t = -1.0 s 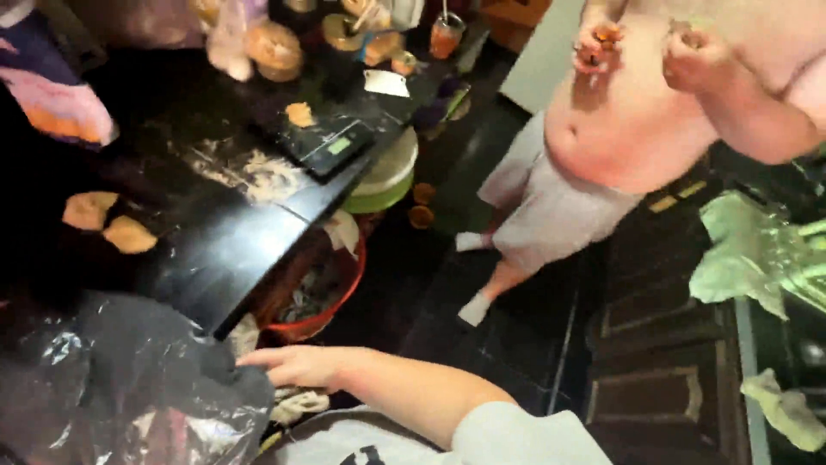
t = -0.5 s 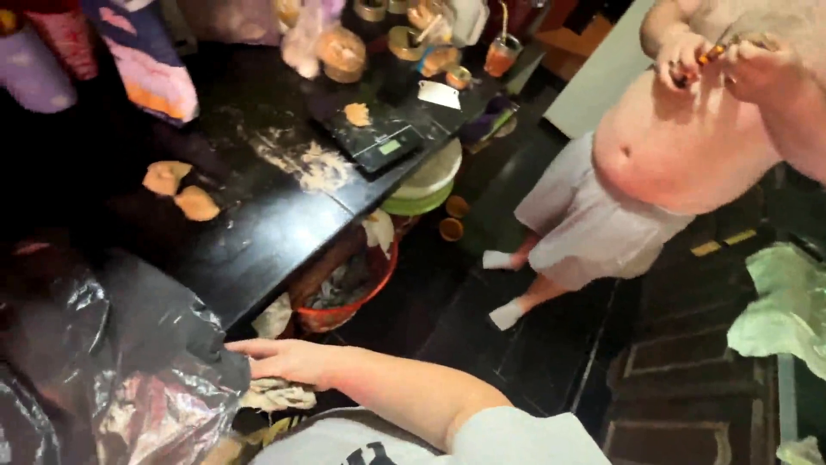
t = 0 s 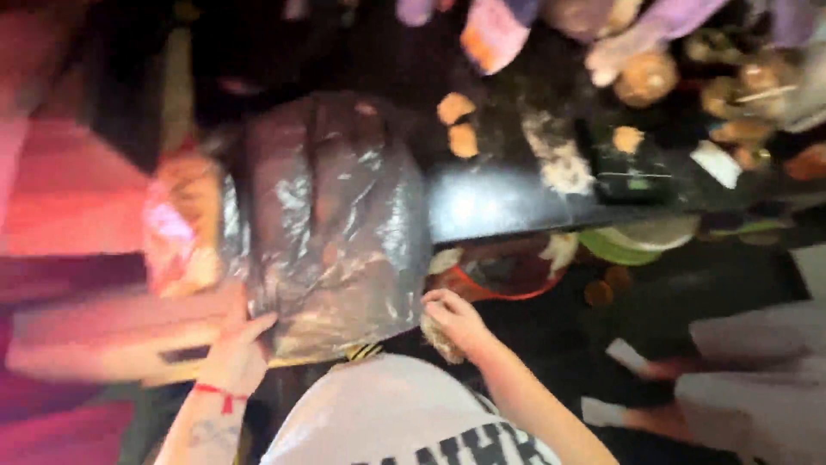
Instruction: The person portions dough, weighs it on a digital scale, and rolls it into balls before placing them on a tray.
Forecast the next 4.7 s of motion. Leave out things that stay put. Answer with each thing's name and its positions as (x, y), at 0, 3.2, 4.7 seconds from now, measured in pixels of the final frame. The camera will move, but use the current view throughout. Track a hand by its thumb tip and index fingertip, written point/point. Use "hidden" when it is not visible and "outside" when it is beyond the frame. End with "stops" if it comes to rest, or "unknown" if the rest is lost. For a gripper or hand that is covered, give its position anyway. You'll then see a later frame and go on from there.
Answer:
pale dough piece: (462, 139) (462, 139) (539, 185)
dark shiny plastic sheet: (333, 230) (309, 244) (309, 244)
left hand: (276, 315)/(270, 282) (167, 188)/(135, 183) (551, 166)/(542, 165)

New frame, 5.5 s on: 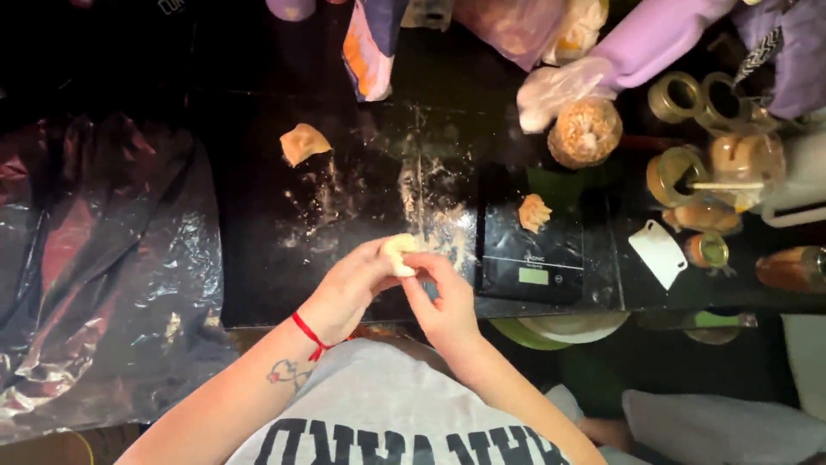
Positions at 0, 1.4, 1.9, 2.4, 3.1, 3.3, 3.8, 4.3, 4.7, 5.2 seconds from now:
pale dough piece: (400, 252) (382, 262) (376, 270) (371, 279) (363, 268) (358, 281) (352, 289) (355, 296) (358, 307) (359, 295)
left hand: (402, 253)/(409, 235) (384, 276)/(398, 259) unknown
right hand: (403, 274)/(407, 260) (387, 283)/(385, 273) (398, 298)/(390, 281) (401, 297)/(392, 274) (371, 297)/(391, 273) (360, 308)/(364, 279) (359, 309)/(361, 287) (364, 312)/(367, 298) (371, 311)/(365, 291) (360, 307)/(356, 270)

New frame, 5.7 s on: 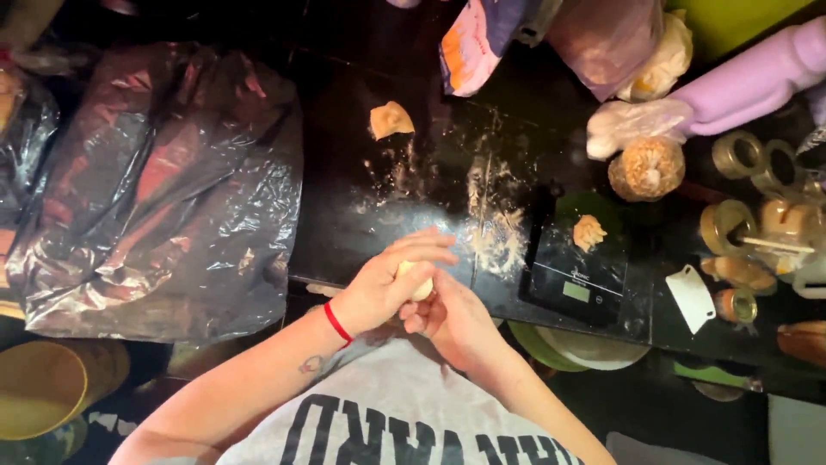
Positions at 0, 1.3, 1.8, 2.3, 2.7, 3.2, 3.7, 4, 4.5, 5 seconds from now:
pale dough piece: (416, 280) hidden hidden hidden hidden hidden hidden (467, 254) (463, 260) (457, 262)
left hand: (432, 264)/(455, 256) (363, 240)/(335, 181) (362, 238)/(333, 183) (344, 205)/(327, 166) (334, 183)/(339, 153) (364, 204)/(358, 173) (366, 205)/(360, 179) stops
right hand: (440, 273)/(407, 283) (333, 203)/(325, 174) (328, 208)/(329, 174) (350, 218)/(345, 183) (395, 259)/(385, 240) (418, 279)/(412, 271) (418, 302)/(409, 274) (468, 256)/(465, 226) (450, 268)/(457, 233) (444, 278)/(472, 228)

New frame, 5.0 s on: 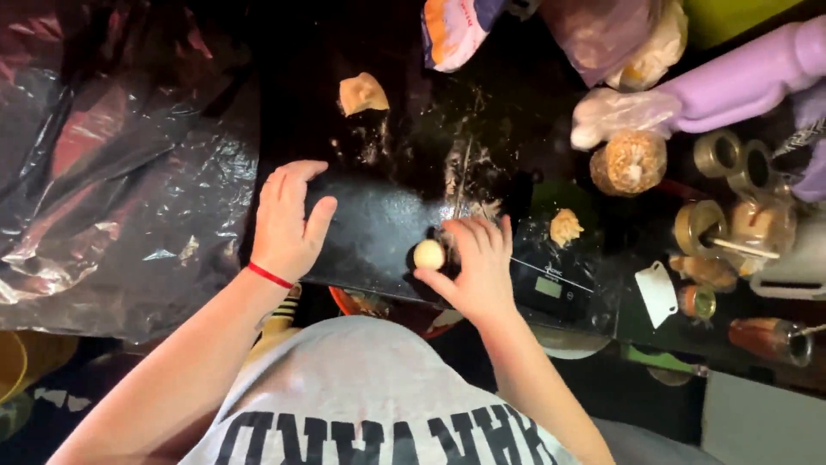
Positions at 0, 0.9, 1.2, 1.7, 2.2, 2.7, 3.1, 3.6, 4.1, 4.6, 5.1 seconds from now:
pale dough piece: (429, 256) (336, 235) stops
pale dough piece: (363, 93) (363, 93) (355, 96) (412, 199) (438, 246) (444, 238) (449, 231) (444, 226) (460, 236) (434, 239) (433, 250)
left hand: (331, 194)/(326, 169) (315, 192)/(307, 164) (316, 188)/(308, 164) (326, 190)/(317, 168) (439, 261)/(440, 230) (445, 233)/(421, 220) (475, 267)/(460, 223) (469, 227)/(460, 219) (467, 245)/(446, 218) (441, 235)/(451, 217) (435, 235)/(450, 224)
right hand: (413, 274)/(445, 223) (338, 230)/(336, 177) (360, 106)/(345, 79) (418, 213)/(412, 200) (457, 235)/(450, 232) (466, 257)/(466, 238) (466, 255)/(474, 241) (453, 253)/(462, 238) (483, 244)/(482, 230) (443, 261)/(473, 241) (442, 273)/(462, 241)

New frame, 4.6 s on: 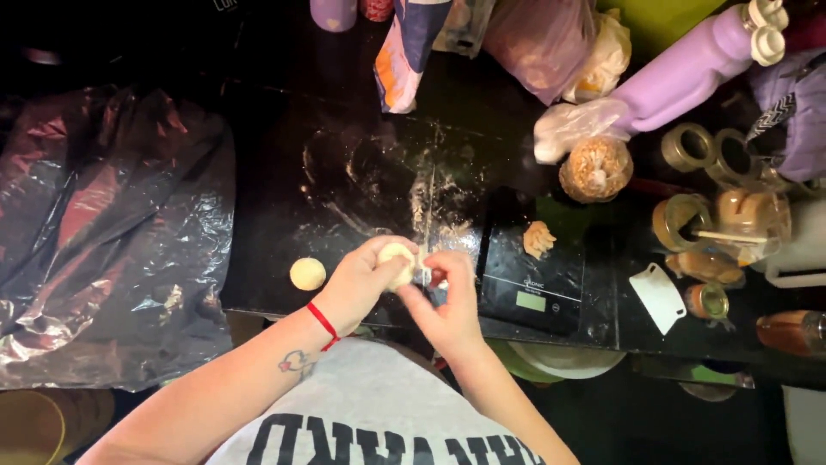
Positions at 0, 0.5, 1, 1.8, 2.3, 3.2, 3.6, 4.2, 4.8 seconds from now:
pale dough piece: (396, 264) (395, 275) (408, 265) (395, 271) (396, 286) (371, 255) (378, 272) (378, 283) (374, 287)
left hand: (399, 259)/(408, 241) (395, 259)/(409, 248) (400, 251)/(404, 247) (404, 253)/(413, 249) (406, 260)/(417, 275) (371, 226)/(388, 246) (367, 258)/(397, 224) (358, 310)/(373, 223) (327, 290)/(327, 243)
right hand: (399, 283)/(425, 260) (395, 293)/(408, 260) (427, 274)/(426, 259) (402, 286)/(416, 266) (410, 278)/(418, 263) (403, 271)/(409, 232) (400, 281)/(385, 257) (400, 288)/(385, 273) (369, 259)/(376, 227)

